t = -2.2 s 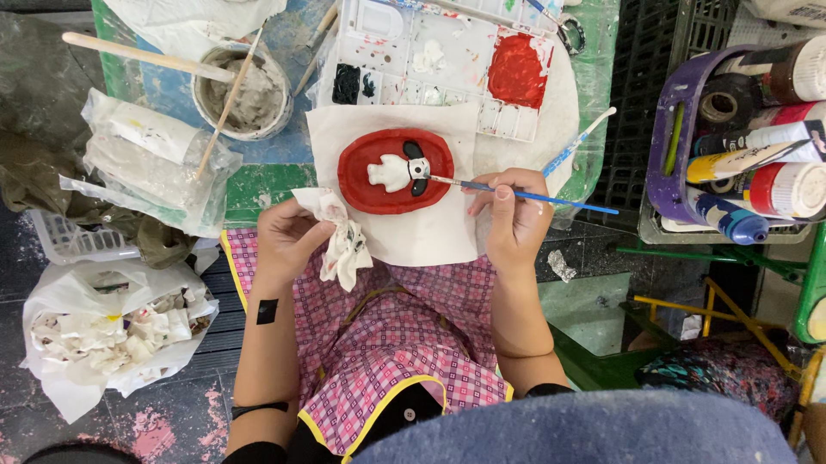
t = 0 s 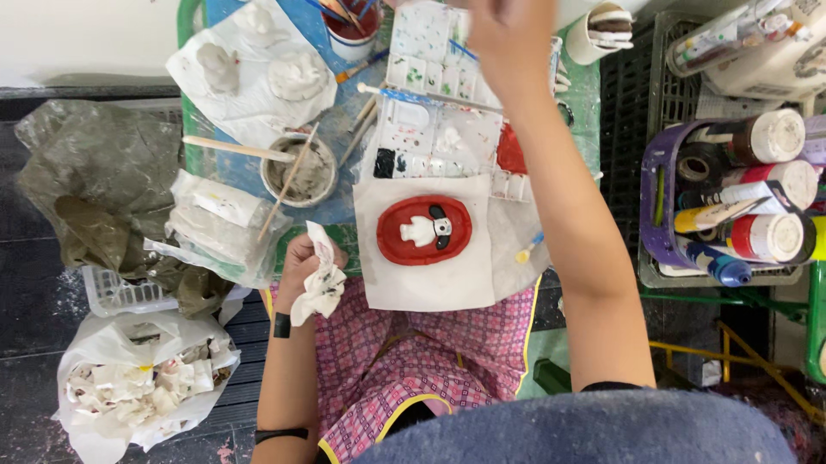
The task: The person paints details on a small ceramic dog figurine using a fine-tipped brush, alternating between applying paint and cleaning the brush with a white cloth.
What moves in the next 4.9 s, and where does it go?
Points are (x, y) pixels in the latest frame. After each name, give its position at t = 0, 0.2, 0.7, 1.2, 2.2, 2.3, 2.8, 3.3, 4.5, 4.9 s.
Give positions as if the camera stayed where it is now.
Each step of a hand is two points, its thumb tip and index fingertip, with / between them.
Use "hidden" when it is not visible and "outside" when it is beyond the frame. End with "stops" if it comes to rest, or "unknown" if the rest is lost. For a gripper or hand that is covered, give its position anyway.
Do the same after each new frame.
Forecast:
blue fine-tipped paintbrush: (467, 53) (597, 169) (540, 239) (538, 241) (539, 247) (541, 247) (538, 251) (540, 247) (494, 310) (530, 281)
crumpled white cloth: (319, 277) (316, 274) (311, 278) (311, 281) (312, 284) (312, 284) (312, 283) (310, 284) (405, 325) (394, 312)
left hand: (318, 259)/(331, 256) (316, 255)/(327, 255) (309, 256)/(322, 250) (306, 261)/(321, 251) (305, 264)/(320, 255) (305, 263)/(321, 255) (306, 262)/(320, 254) (304, 265)/(319, 255) (403, 308)/(399, 287) (389, 296)/(390, 279)
right hand: (499, 10)/(491, 20) (569, 149)/(560, 155) (547, 236)/(536, 234) (544, 238)/(531, 236) (543, 243)/(532, 238) (545, 243)/(533, 238) (542, 248)/(528, 243) (547, 243)/(532, 240) (492, 312)/(482, 302) (528, 282)/(521, 275)

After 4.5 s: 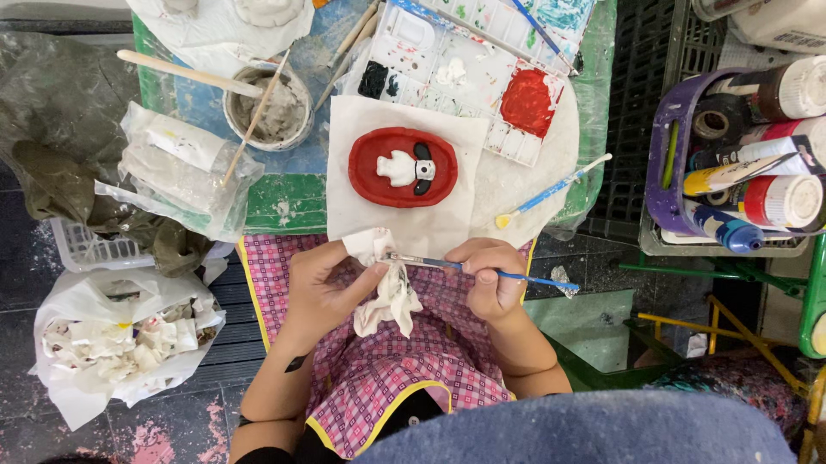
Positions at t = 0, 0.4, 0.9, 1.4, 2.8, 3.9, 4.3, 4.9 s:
blue fine-tipped paintbrush: (484, 271) (526, 240) (481, 249) (550, 268) (528, 200) (505, 248) (484, 270) (510, 237)
crumpled white cloth: (386, 284) (374, 269) (390, 280) (379, 268) (367, 253) (395, 269) (392, 279) (385, 262)
left hand: (384, 265)/(380, 242) (370, 252)/(371, 233) (387, 258)/(383, 239) (372, 249)/(373, 231) (362, 235)/(361, 220) (380, 256)/(378, 237) (388, 261)/(386, 238) (381, 245)/(382, 227)
right hand: (481, 272)/(471, 262) (523, 241)/(516, 234) (463, 246)/(467, 238) (522, 248)/(525, 241) (520, 192)/(512, 189) (500, 250)/(501, 241) (473, 259)/(472, 267) (499, 219)/(500, 214)

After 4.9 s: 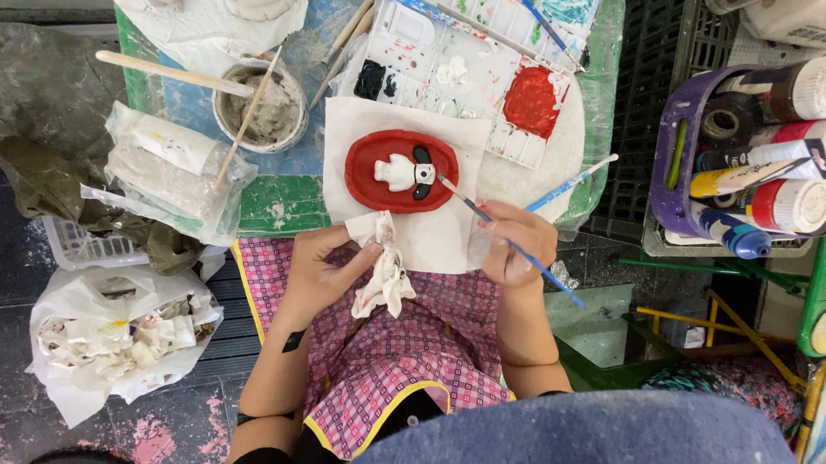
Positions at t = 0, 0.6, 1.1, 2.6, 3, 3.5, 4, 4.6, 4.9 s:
blue fine-tipped paintbrush: (510, 241) (506, 237) (509, 237) (512, 251) (541, 243) outside outside (505, 221) (506, 220)
crumpled white cloth: (382, 266) (384, 267) (384, 268) (409, 287) (398, 278) (373, 269) (371, 267) (375, 265) (377, 270)
left hand: (377, 248)/(378, 229) (378, 250)/(378, 228) (377, 250)/(377, 228) (404, 271)/(403, 246) (389, 261)/(388, 238) (365, 248)/(367, 229) (365, 248)/(366, 228) (369, 245)/(371, 229) (372, 249)/(373, 232)
right hand: (499, 222)/(500, 218) (490, 220)/(488, 220) (494, 222)/(495, 219) (490, 252)/(498, 241) (526, 232)/(530, 225) outside outside (503, 215)/(493, 210) (499, 214)/(490, 207)

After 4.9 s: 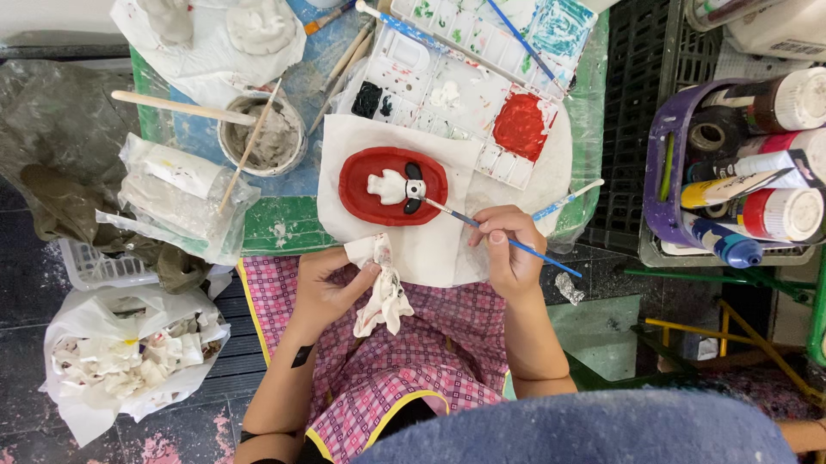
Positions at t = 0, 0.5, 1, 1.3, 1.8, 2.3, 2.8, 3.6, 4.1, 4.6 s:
blue fine-tipped paintbrush: (503, 237) (504, 242) (484, 261) (515, 228) (506, 234) (512, 231) (506, 234) stops
right hand: (497, 231)/(488, 225) (501, 239)/(497, 233) (477, 256)/(472, 252) (515, 222)/(506, 218) (498, 223)/(488, 220) (508, 223)/(500, 219) (497, 226)/(492, 220) stops

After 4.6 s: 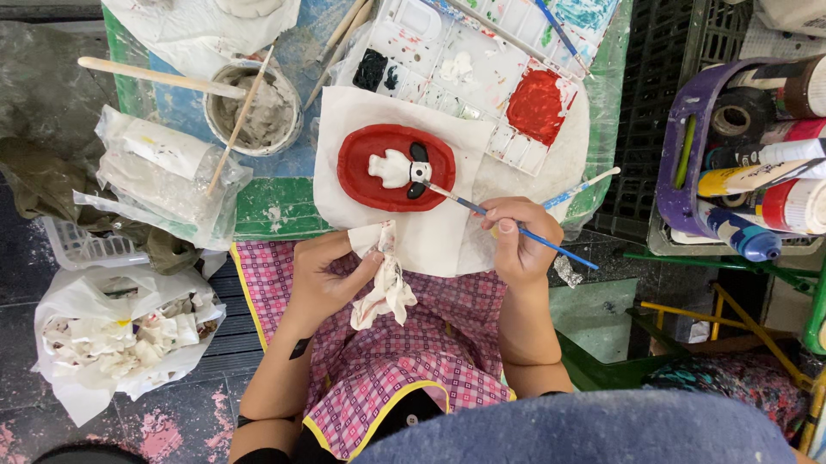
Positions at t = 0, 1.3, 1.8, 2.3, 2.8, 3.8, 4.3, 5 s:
blue fine-tipped paintbrush: (512, 226) (506, 230) (513, 228) (513, 229) (511, 230) (516, 227) (512, 231) (503, 268)
right hand: (506, 215)/(498, 210) (496, 217)/(487, 216) (506, 215)/(499, 210) (505, 216)/(497, 213) (504, 216)/(495, 215) (512, 218)/(502, 214) (500, 217)/(492, 214) (505, 271)/(496, 261)

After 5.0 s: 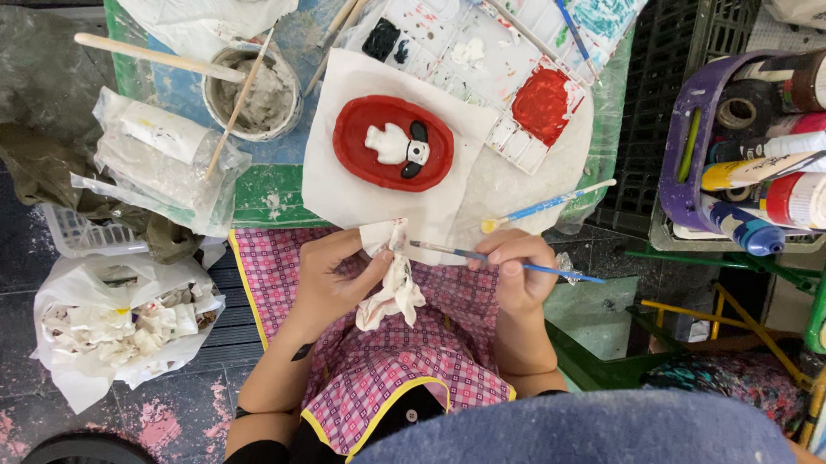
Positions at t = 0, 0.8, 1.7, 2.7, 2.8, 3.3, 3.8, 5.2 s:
blue fine-tipped paintbrush: (506, 262) (506, 255) (504, 223) (500, 217) (500, 218) (501, 217) (505, 218) (536, 243)
crumpled white cloth: (391, 277) (401, 286) (381, 272) (385, 271) (385, 272) (385, 272) (386, 273) (370, 276)
left hand: (386, 253)/(391, 229) (399, 262)/(406, 235) (374, 241)/(378, 228) (382, 243)/(384, 227) (382, 243)/(385, 225) (382, 243)/(385, 226) (381, 244)/(384, 226) (362, 246)/(364, 238)
right hand: (508, 264)/(500, 254) (493, 247)/(485, 245) (482, 201)/(484, 199) (479, 197)/(482, 196) (475, 201)/(479, 198) (479, 198)/(480, 196) (485, 195)/(484, 195) (536, 242)/(517, 236)

